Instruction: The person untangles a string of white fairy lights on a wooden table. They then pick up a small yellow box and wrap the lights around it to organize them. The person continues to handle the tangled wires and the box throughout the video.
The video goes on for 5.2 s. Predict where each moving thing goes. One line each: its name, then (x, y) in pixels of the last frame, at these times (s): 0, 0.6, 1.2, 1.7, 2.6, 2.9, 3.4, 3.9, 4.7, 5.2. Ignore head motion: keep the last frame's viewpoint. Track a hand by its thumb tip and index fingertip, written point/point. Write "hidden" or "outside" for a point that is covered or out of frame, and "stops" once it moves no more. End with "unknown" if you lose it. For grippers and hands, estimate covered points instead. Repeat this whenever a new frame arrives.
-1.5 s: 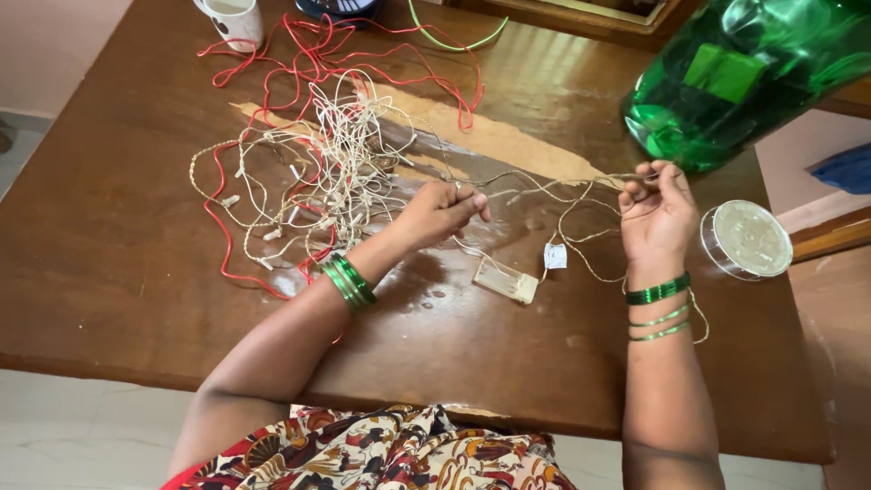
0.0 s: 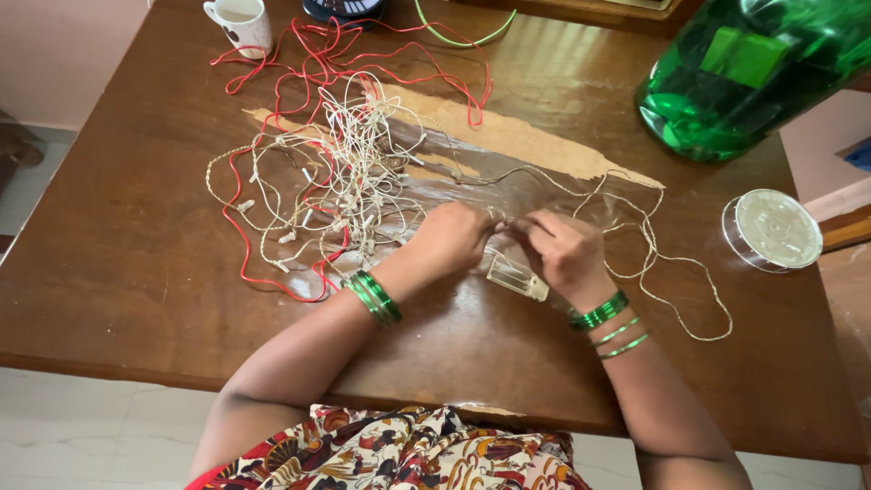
tangled white fairy lights: (351, 174) (351, 176) (352, 179) (349, 175) (353, 170) (360, 168) (350, 164) (350, 164) (351, 171) (314, 156)
small yellowish translucent battery box: (517, 278) (517, 278) (517, 278) (517, 278) (517, 278) (517, 278) (517, 278) (517, 278) (478, 256) (596, 293)
left hand: (493, 230)/(489, 229) (492, 203)/(499, 199) (509, 235)/(503, 260) (482, 189)/(482, 213) (512, 226)/(521, 238) (521, 222)/(512, 220) (513, 257)/(510, 214) (509, 247)/(504, 214) (457, 203)/(461, 183) (405, 210)/(403, 198)
right hand: (517, 230)/(514, 221) (496, 241)/(492, 227) (522, 234)/(514, 225) (515, 230)/(509, 222) (498, 252)/(501, 236) (515, 234)/(520, 225) (823, 24)/(819, 18) outside (474, 269)/(479, 232) (547, 240)/(537, 211)

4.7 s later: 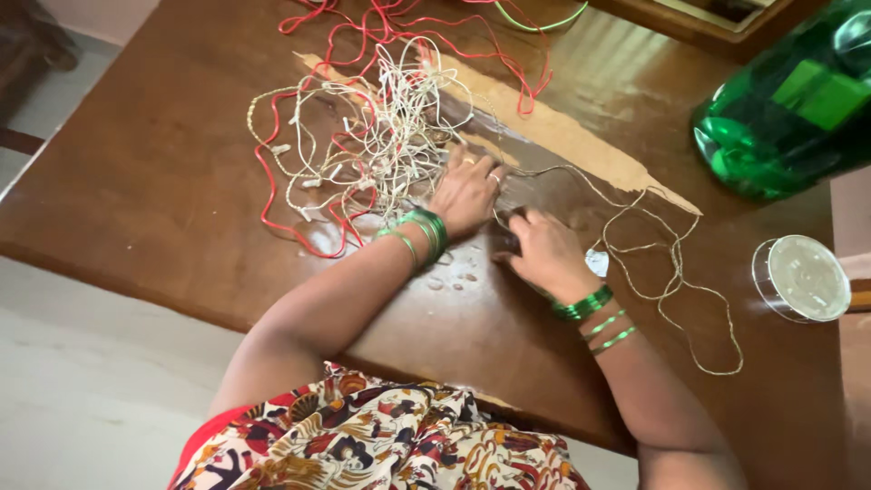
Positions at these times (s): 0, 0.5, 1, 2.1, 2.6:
tangled white fairy lights: (395, 136) (359, 113) (359, 117) (389, 154) (396, 182)
small yellowish translucent battery box: (514, 248) (635, 310) stops
left hand: (495, 190)/(504, 171) (440, 187)/(440, 174) (479, 189)/(478, 177) (459, 169)/(459, 157) (485, 207)/(492, 199)
right hand: (499, 260)/(512, 224) (577, 247)/(574, 215) (477, 138)/(501, 84) (490, 226)/(493, 194) (519, 204)/(520, 193)

